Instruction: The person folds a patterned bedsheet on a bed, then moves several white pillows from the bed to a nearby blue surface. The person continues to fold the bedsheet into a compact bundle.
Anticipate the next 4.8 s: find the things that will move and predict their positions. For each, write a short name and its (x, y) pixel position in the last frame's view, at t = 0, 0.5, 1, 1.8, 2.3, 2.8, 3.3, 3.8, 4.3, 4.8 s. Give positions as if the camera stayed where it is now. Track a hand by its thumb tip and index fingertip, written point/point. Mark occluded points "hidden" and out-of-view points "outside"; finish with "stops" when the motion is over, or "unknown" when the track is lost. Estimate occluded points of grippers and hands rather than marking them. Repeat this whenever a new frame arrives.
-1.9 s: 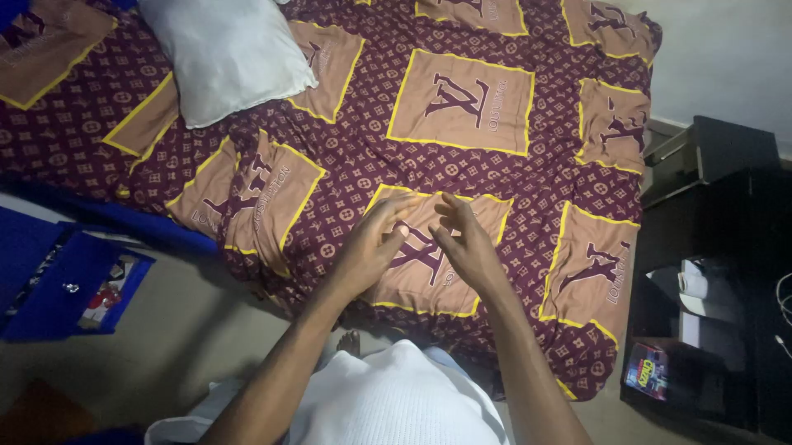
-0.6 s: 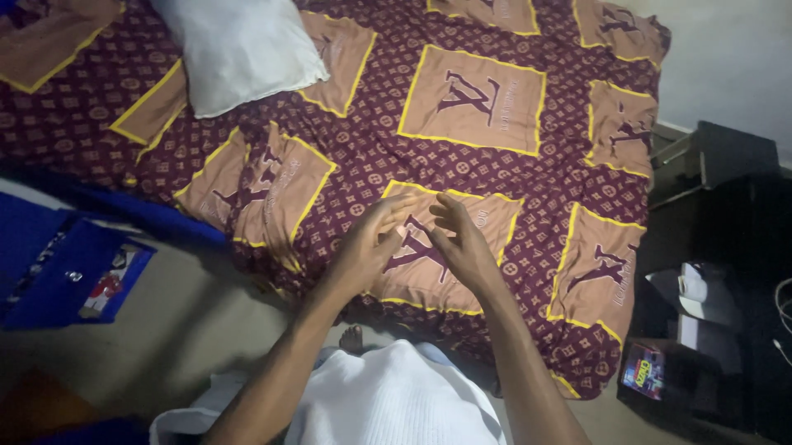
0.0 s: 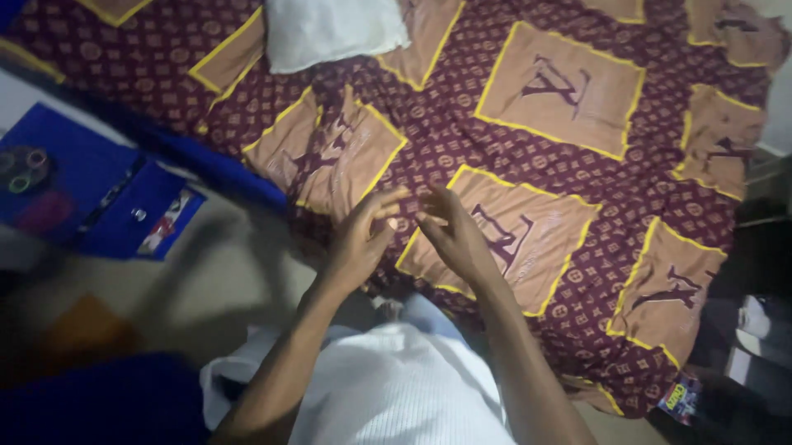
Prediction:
maroon patterned pillowcase: (155, 37) (155, 37) (155, 37) (155, 37) (155, 37) (157, 9) outside outside outside (164, 33)
left hand: (393, 225)/(400, 191) (270, 157)/(268, 126) (149, 51)/(150, 21) outside outside outside outside outside outside (111, 22)/(116, 18)
right hand: (418, 218)/(430, 184) (310, 154)/(316, 121) (194, 60)/(201, 33) outside outside outside outside outside outside outside/(204, 13)

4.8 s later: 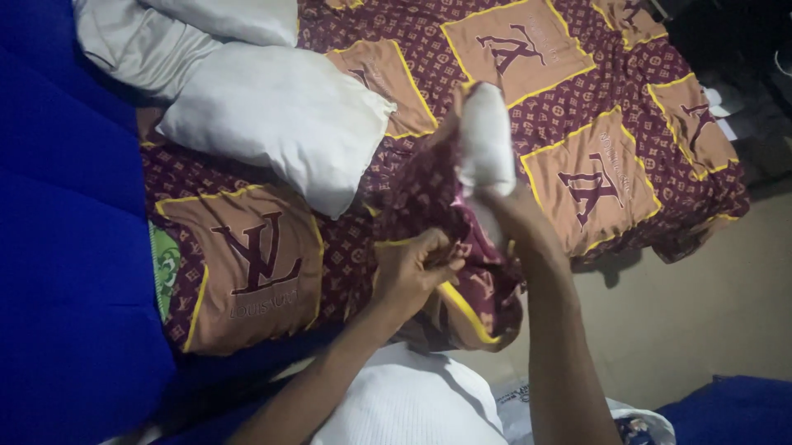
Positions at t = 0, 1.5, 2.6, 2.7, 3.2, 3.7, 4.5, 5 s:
maroon patterned pillowcase: (439, 235) (356, 241) (341, 244) (338, 240) (294, 250) (297, 230) stops
white satin pillow: (485, 155) (444, 228) (448, 211) (454, 209) (557, 248) (627, 251) (628, 376) outside
left hand: (458, 264)/(453, 256) (322, 77)/(324, 79) (370, 277)/(370, 280) (355, 278)/(353, 278) (183, 241)/(170, 237) (396, 239)/(397, 232) (517, 253)/(516, 245) (716, 313)/(710, 300)
right hand: (478, 190)/(477, 185) (495, 231)/(487, 194) (474, 226)/(478, 198) (488, 229)/(487, 207) (622, 219)/(621, 202) (627, 270)/(630, 249) outside outside

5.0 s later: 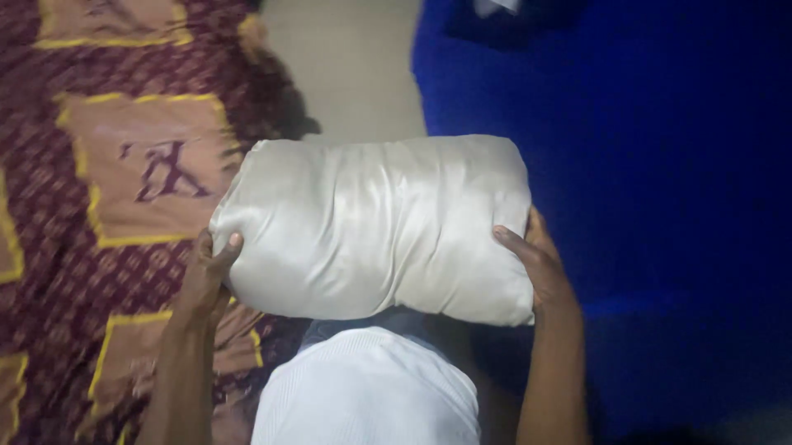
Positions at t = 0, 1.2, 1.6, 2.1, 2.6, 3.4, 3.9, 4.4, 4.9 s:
maroon patterned pillowcase: outside outside outside outside outside outside (205, 389) (204, 274) (155, 198)
white satin pillow: (377, 229) (550, 30) (504, 102) stops
left hand: (240, 235)/(240, 221) (449, 62)/(453, 38) (458, 37)/(456, 21) (354, 158)/(345, 141) (236, 356)/(223, 344) outside (131, 420)/(112, 409) outside outside
right hand: (495, 231)/(506, 193) (587, 95)/(604, 67) (487, 38)/(490, 13) (366, 125)/(350, 105) (231, 342)/(200, 341) outside (182, 376)/(128, 357) (213, 225)/(193, 213) (215, 169)/(213, 166)

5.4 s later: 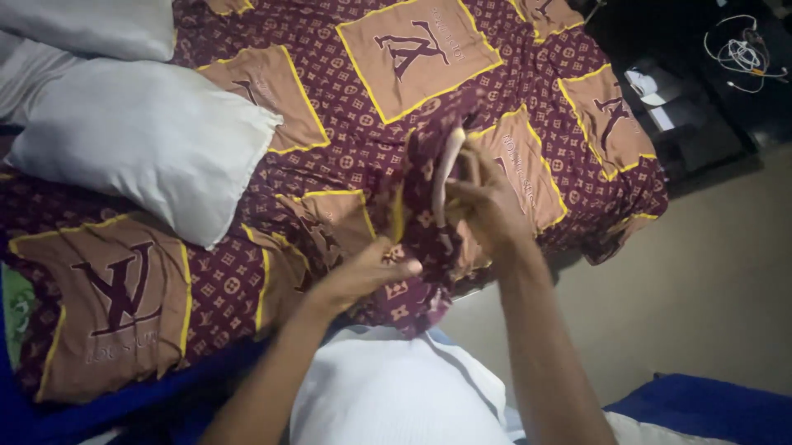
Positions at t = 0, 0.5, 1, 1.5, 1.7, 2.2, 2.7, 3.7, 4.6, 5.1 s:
maroon patterned pillowcase: (423, 222) (385, 161) (364, 135) outside outside (423, 110) (427, 136) (421, 107) (411, 124) outside
left hand: (409, 261)/(417, 247) (230, 112)/(230, 99) (236, 71)/(236, 56) outside outside (316, 165)/(312, 160) (344, 212)/(337, 203) (362, 162)/(366, 168) (247, 89)/(256, 93) outside/(172, 4)
right hand: (452, 187)/(457, 141) (617, 171)/(612, 148) (641, 141)/(662, 117) outside outside (537, 170)/(529, 162) (504, 218)/(510, 204) (376, 160)/(363, 155) (544, 87)/(545, 85) (557, 18)/(562, 11)

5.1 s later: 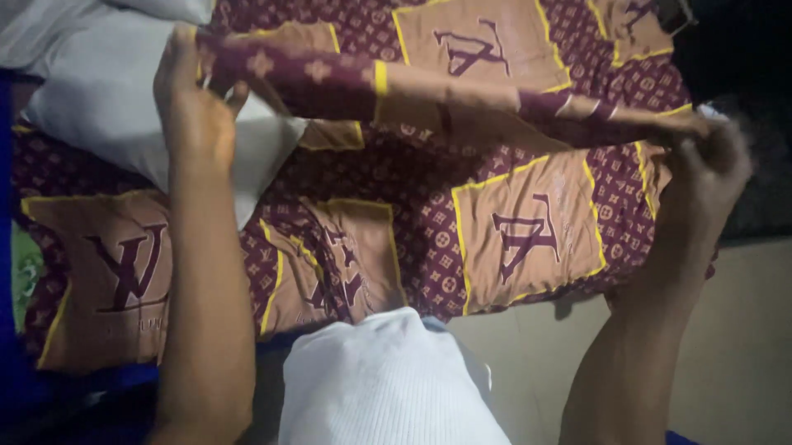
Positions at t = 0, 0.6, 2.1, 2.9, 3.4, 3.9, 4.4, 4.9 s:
maroon patterned pillowcase: (439, 105) (413, 196) (410, 156) (406, 157) (412, 161) (447, 139) (475, 77) (434, 193)
left hand: (179, 40)/(192, 40) (293, 283)/(279, 270) (303, 136)/(296, 136) (377, 225)/(374, 225) (400, 194)/(402, 189) (393, 123)/(397, 117) (432, 87)/(433, 74) (395, 230)/(390, 221)
right hand: (671, 149)/(680, 140) (558, 260)/(553, 254) (494, 111)/(494, 113) (400, 124)/(396, 115) (391, 131)/(388, 123) (484, 116)/(479, 93) (522, 105)/(528, 84) (467, 226)/(474, 207)

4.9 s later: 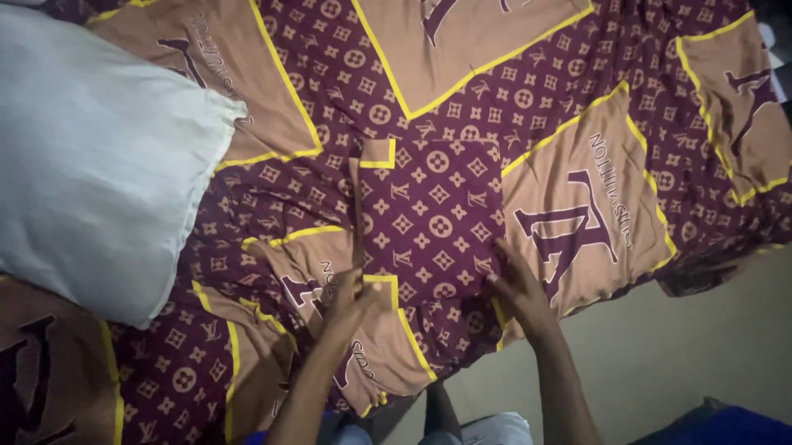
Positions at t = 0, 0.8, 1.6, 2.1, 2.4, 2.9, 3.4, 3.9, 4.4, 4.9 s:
maroon patterned pillowcase: (431, 222) (427, 225) (432, 224) (428, 220) (426, 205) (425, 162) (424, 226) outside outside outside
left hand: (378, 286)/(370, 269) (379, 296)/(366, 282) (370, 168)/(346, 156) (367, 285)/(388, 261) (361, 249)/(370, 236) (376, 156)/(349, 150) (326, 221)/(360, 216) outside outside outside
right hand: (491, 277)/(498, 240) (484, 239)/(500, 211) (480, 261)/(504, 228) (491, 285)/(481, 262) (496, 229)/(497, 216) (475, 136)/(489, 135) (500, 231)/(492, 214) outside outside outside

